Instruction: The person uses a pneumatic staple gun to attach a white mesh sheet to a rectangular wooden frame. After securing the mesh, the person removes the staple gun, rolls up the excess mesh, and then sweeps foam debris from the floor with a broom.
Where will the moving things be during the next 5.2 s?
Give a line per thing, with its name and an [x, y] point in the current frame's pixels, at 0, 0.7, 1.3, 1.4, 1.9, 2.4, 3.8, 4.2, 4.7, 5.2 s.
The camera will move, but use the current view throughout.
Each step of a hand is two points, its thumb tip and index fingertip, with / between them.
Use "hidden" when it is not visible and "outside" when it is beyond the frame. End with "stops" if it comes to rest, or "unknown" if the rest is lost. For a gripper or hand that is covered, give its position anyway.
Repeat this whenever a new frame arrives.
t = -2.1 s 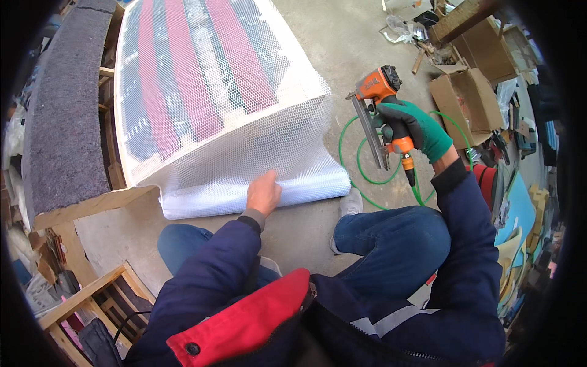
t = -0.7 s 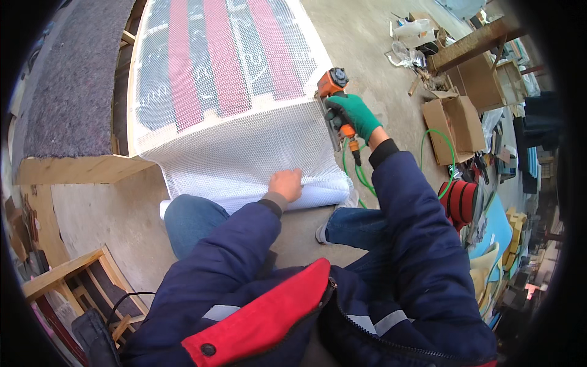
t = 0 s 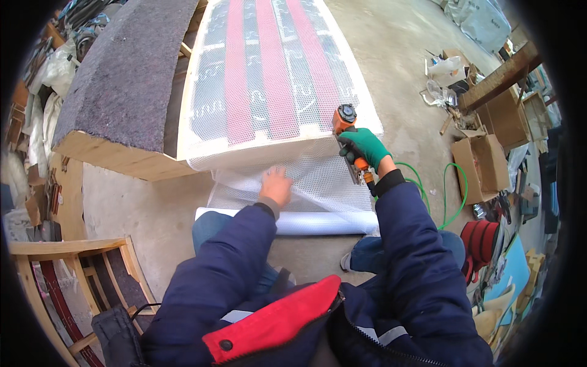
orange pneumatic staple gun: [349, 133] [352, 130] [314, 132] [310, 133] [282, 135] [274, 137] [263, 138] [236, 141] [209, 143] [210, 135]
roll of white mesh: [288, 221] [289, 224] [292, 226] [293, 226] [292, 224] [273, 224] [301, 224] [300, 224] [301, 221] [303, 226]
left hand: [290, 188]/[291, 180] [306, 210]/[296, 196] [295, 202]/[297, 197] [296, 202]/[297, 197] [296, 199]/[297, 196] [247, 196]/[249, 194] [244, 204]/[240, 204] stops
right hand: [341, 137]/[342, 144] [345, 131]/[343, 137] [306, 138]/[306, 142] [302, 139]/[302, 143] [275, 141]/[277, 147] [270, 147]/[272, 152] [255, 147]/[259, 151] [231, 149]/[236, 153] [206, 152]/[212, 156] [209, 145]/[217, 147]

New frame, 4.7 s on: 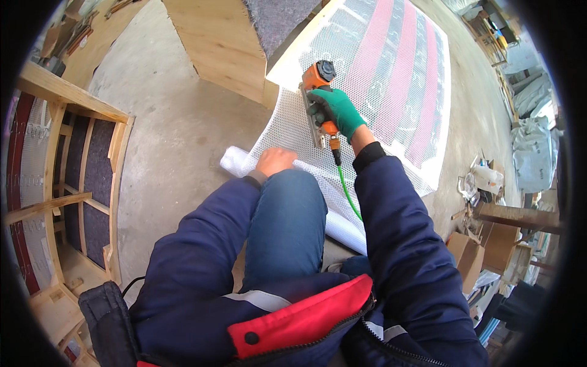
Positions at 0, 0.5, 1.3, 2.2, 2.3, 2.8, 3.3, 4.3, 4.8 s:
orange pneumatic staple gun: [320, 90] [341, 87] [423, 257] [450, 206] [449, 203] [440, 192] [439, 190] [438, 197] [432, 237]
roll of white mesh: [326, 213] [325, 218] [365, 228] stops
left hand: [290, 166]/[290, 163] [292, 166]/[291, 162] [401, 165]/[414, 154] [426, 190]/[433, 185] [426, 189]/[432, 184] [423, 184]/[430, 186] [420, 183]/[430, 186] [421, 185]/[438, 172] [408, 190]/[434, 174]
right hand: [312, 96]/[311, 103] [334, 95]/[335, 102] [420, 258]/[417, 258] [448, 206]/[443, 204] [446, 203]/[440, 202] [436, 195]/[431, 194] [435, 194]/[429, 191] [434, 200]/[428, 198] [425, 237]/[433, 237]

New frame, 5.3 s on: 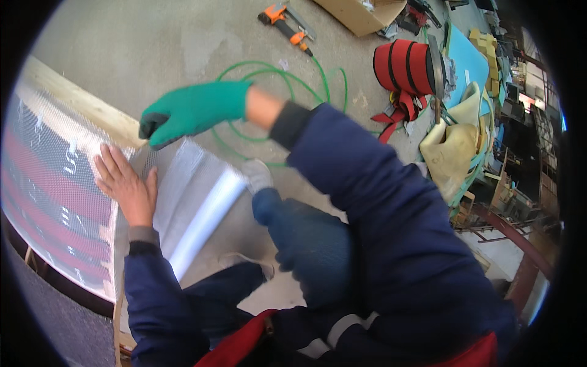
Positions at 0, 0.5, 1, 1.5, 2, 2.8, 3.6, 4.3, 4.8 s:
roll of white mesh: [204, 220] [204, 220] [204, 220] [204, 220] [204, 220] [199, 234] [192, 242] [192, 245] [185, 255]
long broad-bladed knife: [437, 70] [437, 70] [437, 70] [492, 68] [39, 190] [107, 280] [107, 288] [110, 277] [109, 262]
left hand: [151, 169]/[113, 146] [206, 260]/[193, 241] [304, 358]/[300, 355] [273, 348]/[276, 347] [143, 306]/[147, 298] [119, 294]/[122, 286] [123, 293]/[126, 284] [158, 302]/[164, 295] [189, 329]/[195, 325]
right hand: [166, 129]/[154, 115] [443, 196]/[442, 198] [417, 104]/[419, 106] [484, 102]/[480, 103] [361, 266]/[363, 245] [104, 301]/[100, 291] [100, 307]/[97, 295] [94, 289]/[95, 276] [99, 255]/[98, 240]

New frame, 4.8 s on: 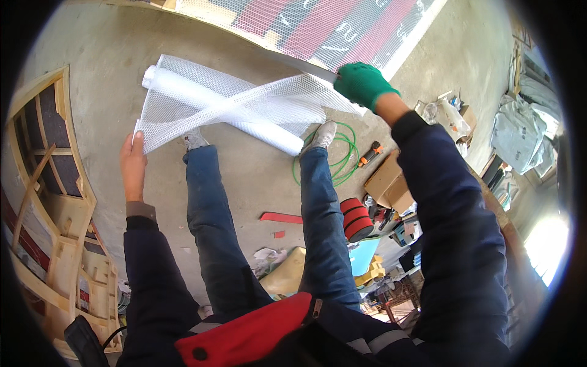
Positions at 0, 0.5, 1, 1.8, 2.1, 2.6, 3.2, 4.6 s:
roll of white mesh: [225, 108] [230, 111] [227, 114] [229, 116] [233, 121] [253, 125] [433, 220] [456, 181]
long broad-bladed knife: [303, 66] [335, 91] [347, 102] [369, 181] [348, 195] [347, 202] [326, 261] [373, 267]
left hand: [138, 134]/[145, 139] [124, 154]/[129, 157] [106, 175]/[110, 178] [239, 137]/[238, 130] [281, 145]/[286, 138] [273, 151]/[290, 135] [435, 277]/[470, 238] [470, 196]/[472, 186]
right hand: [337, 82]/[342, 84] [365, 109]/[368, 110] [361, 113]/[362, 111] [371, 209]/[372, 207] [354, 218]/[353, 224] [348, 223]/[346, 227] [316, 275]/[311, 276] [378, 279]/[375, 279]

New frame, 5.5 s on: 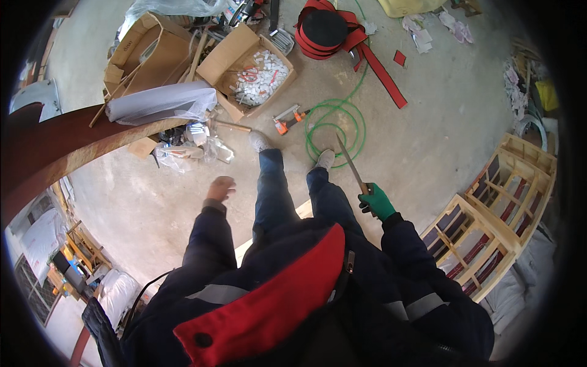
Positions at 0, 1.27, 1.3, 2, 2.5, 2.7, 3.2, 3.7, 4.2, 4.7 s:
long broad-bladed knife: [352, 166] [348, 150] [348, 149] [238, 89] [303, 120] [334, 131] [320, 124] [249, 243] [226, 337] hidden
scissors with red and yellow handles: hidden hidden hidden hidden hidden hidden [362, 66] [327, 81] [166, 164] [105, 216]
left hand: [231, 179]/[231, 180] [182, 172]/[185, 171] [181, 171]/[185, 170] [277, 103]/[298, 109] [331, 136]/[335, 145] [353, 146]/[356, 152] [344, 142]/[346, 150] [285, 256]/[292, 260] [230, 330]/[235, 328] [201, 328]/[198, 325]
right hand: [361, 197]/[362, 187] [351, 175]/[358, 168] [351, 175]/[358, 168] [290, 137]/[288, 109] [355, 70]/[357, 72] [350, 63]/[353, 61] [368, 64]/[372, 68] [339, 76]/[346, 77] [169, 159]/[175, 157] [97, 214]/[100, 211]

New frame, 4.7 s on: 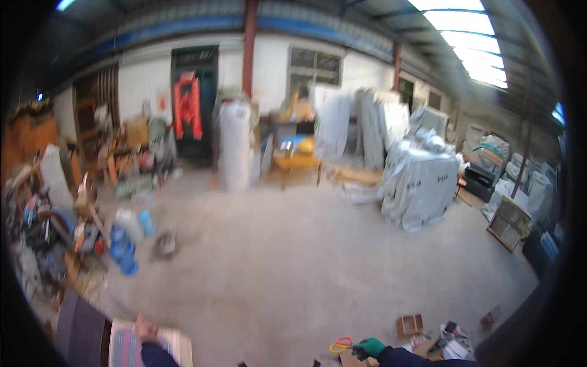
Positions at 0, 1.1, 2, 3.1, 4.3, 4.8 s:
long broad-bladed knife: hidden [329, 238] [429, 214] [498, 231] [535, 261] hidden
scissors with red and yellow handles: [344, 346] [421, 253] [441, 291] [501, 288] hidden hidden
left hand: [139, 315]/[144, 316] [329, 242]/[327, 239] [429, 217]/[426, 215] [493, 231]/[492, 230] [534, 258]/[532, 258] [537, 272]/[535, 272]
right hand: [354, 338]/[353, 343] [423, 259]/[419, 260] [441, 290]/[439, 289] [501, 288]/[500, 287] unknown

